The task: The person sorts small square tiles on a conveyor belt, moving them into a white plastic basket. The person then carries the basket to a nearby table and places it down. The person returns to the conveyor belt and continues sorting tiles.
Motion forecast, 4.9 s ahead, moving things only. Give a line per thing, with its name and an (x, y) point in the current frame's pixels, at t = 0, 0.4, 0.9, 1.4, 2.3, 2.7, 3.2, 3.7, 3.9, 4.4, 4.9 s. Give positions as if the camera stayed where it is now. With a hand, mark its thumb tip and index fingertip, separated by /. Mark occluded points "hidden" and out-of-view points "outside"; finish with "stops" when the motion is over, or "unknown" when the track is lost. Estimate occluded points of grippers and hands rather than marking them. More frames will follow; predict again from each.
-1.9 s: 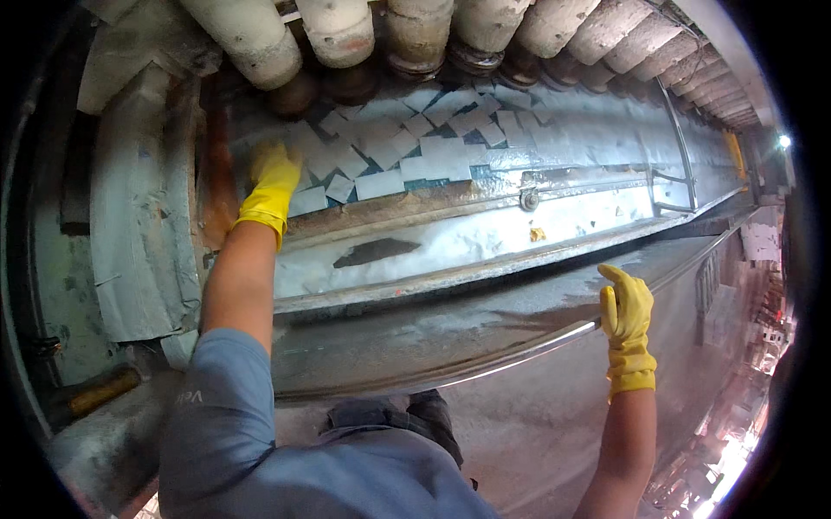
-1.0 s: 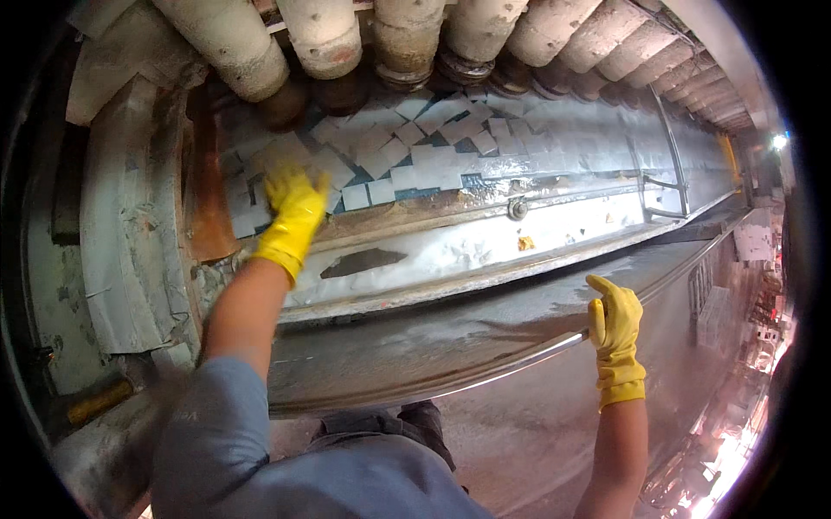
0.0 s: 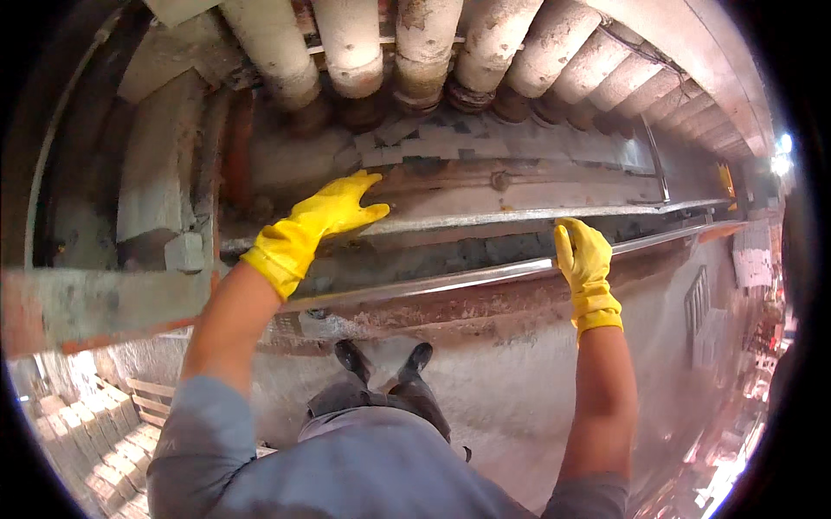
long hinged metal splash guard: (474, 276) (474, 274) (462, 273) (446, 248) (469, 274) (471, 268) (488, 270) (494, 263) (492, 261) (487, 258) (481, 269)
left hand: (384, 214)/(378, 178) (320, 302)/(309, 263) (317, 296)/(304, 266) (311, 281)/(313, 245) (312, 265)/(304, 234) (322, 256)/(314, 225) (333, 140)/(314, 131) (336, 119)/(312, 115) (348, 115)/(321, 113) (360, 132)/(345, 110) (351, 178)/(348, 148)
right hand: (558, 230)/(562, 223) (550, 217)/(556, 214) (549, 206)/(555, 201) (547, 190)/(551, 185) (558, 222)/(562, 212) (557, 219)/(558, 209) (554, 225)/(558, 214) (556, 235)/(559, 222) (554, 237)/(560, 224) (557, 231)/(559, 220) (555, 225)/(559, 214)

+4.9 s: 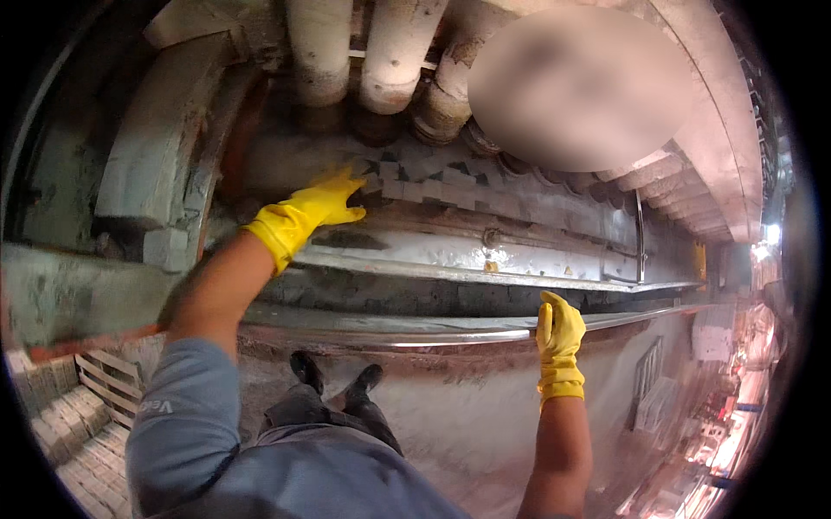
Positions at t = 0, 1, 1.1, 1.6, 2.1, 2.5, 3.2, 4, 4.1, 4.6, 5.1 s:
long hinged metal splash guard: (467, 328) (435, 306) (426, 309) (390, 296) (387, 290) (423, 303) (427, 325) (440, 339) (440, 337) (438, 330) (443, 327)
left hand: (362, 213)/(364, 180) (256, 257)/(239, 232) (250, 257)/(233, 234) (197, 237)/(194, 232) (219, 158)/(218, 148) (257, 111)/(253, 109) (266, 106)/(263, 103) (291, 109)/(286, 101) (295, 116)/(289, 103) (298, 138)/(285, 118) (332, 183)/(302, 161)
right hand: (543, 303)/(547, 293) (545, 280)/(549, 275) (545, 275)/(549, 271) (505, 265)/(509, 258) (507, 256)/(512, 253) (518, 278)/(518, 269) (518, 307)/(521, 300) (523, 317)/(528, 311) (523, 317)/(528, 310) (524, 311)/(527, 300) (520, 307)/(523, 296)

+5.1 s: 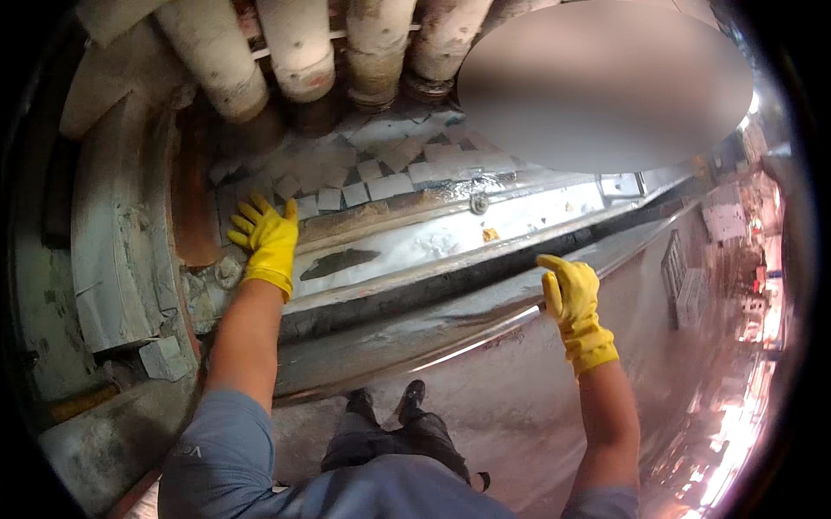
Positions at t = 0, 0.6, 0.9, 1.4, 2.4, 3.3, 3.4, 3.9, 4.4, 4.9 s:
long hinged metal splash guard: (467, 320) (588, 277) (584, 266) (617, 251) (696, 189) stops
left hand: (293, 199)/(253, 188) (486, 308)/(466, 283) (476, 281)/(450, 259) (523, 268)/(532, 233) (665, 202)/(678, 185) (659, 256)/(655, 247) (685, 277)/(682, 271) (678, 274)/(674, 267) (694, 275)/(692, 269) (701, 294)/(698, 289)
right hand: (545, 273)/(544, 258) (516, 260)/(524, 253) (516, 347)/(543, 309) (580, 497)/(577, 501) (603, 401)/(600, 405) (645, 376)/(642, 378) (645, 381)/(640, 382) (685, 354)/(680, 356) (698, 336)/(694, 337) (704, 311)/(704, 310)

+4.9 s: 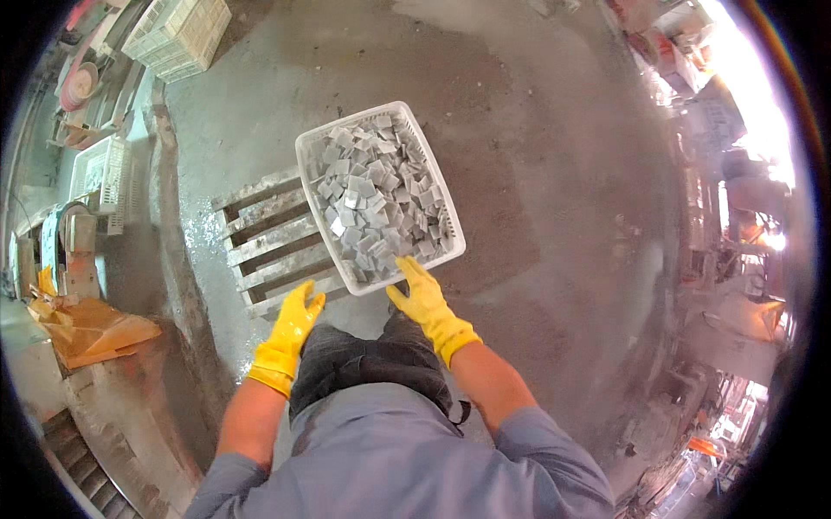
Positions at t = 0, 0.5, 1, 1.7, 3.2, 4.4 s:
left hand: (320, 295)/(311, 280) (368, 175)/(354, 156) (387, 149)/(379, 123) (419, 183)/(411, 155) (383, 193)/(386, 164) (243, 383)/(236, 385)
right hand: (391, 288)/(400, 259) (367, 181)/(372, 150) (391, 161)/(388, 129) (422, 184)/(417, 157) (419, 266)/(417, 274) (404, 274)/(408, 275)

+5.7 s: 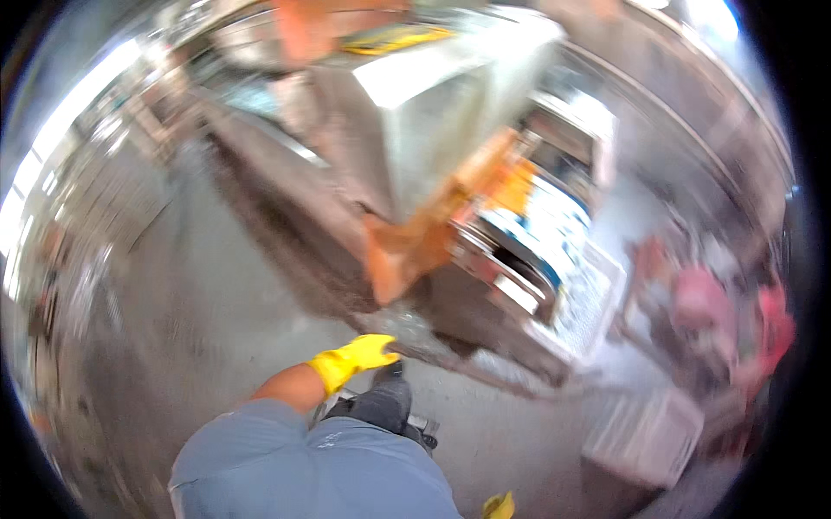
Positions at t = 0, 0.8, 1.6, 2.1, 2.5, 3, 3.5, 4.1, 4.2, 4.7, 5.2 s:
black handheld air blower: hidden (536, 89) (536, 89) (536, 89) (543, 181) (564, 300) (567, 296) (564, 279) (563, 278) (563, 284) (562, 290)
left hand: (395, 361)/(391, 340) (498, 200)/(480, 178) (487, 205)/(475, 190) (486, 200)/(473, 187) (469, 188)/(453, 183) (478, 186)/(463, 174) (470, 195)/(454, 185) stops
right hand: (504, 491)/(497, 493) (550, 400)/(549, 403) (566, 83)/(563, 86) (553, 84)/(547, 88) (572, 165)/(559, 177) (582, 290)/(573, 304) (580, 282)/(574, 299) (575, 265)/(571, 283) (575, 263)/(570, 281) (574, 270)/(570, 289) (575, 278)/(569, 294)

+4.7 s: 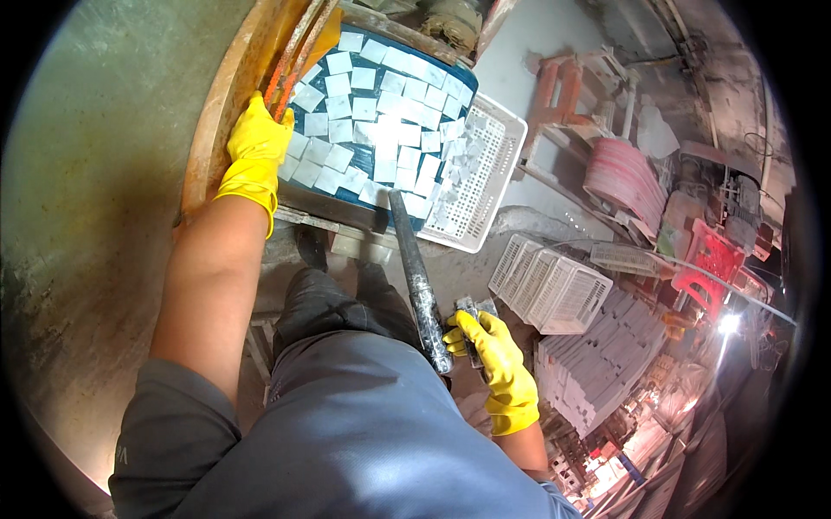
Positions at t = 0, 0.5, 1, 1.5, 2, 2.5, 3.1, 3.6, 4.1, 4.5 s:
black handheld air blower: (441, 332) (439, 339) (442, 333) (443, 316) (436, 300) (432, 302) (418, 320) (412, 335) (407, 345) (406, 347)
left hand: (288, 112)/(258, 97) (289, 109)/(259, 94) (287, 113)/(255, 96) (285, 116)/(254, 98) (288, 118)/(259, 103) (289, 118)/(260, 104) (291, 113)/(263, 101) (295, 104)/(269, 94) (301, 95)/(276, 88) (304, 93)/(279, 84)
right hand: (461, 317)/(453, 325) (461, 324)/(450, 332) (466, 319)/(455, 327) (465, 299)/(458, 308) (456, 280)/(450, 293) (449, 281)/(447, 293) (435, 302)/(433, 310) (430, 320)/(429, 324) (426, 332)/(425, 336) (423, 335)/(422, 339)

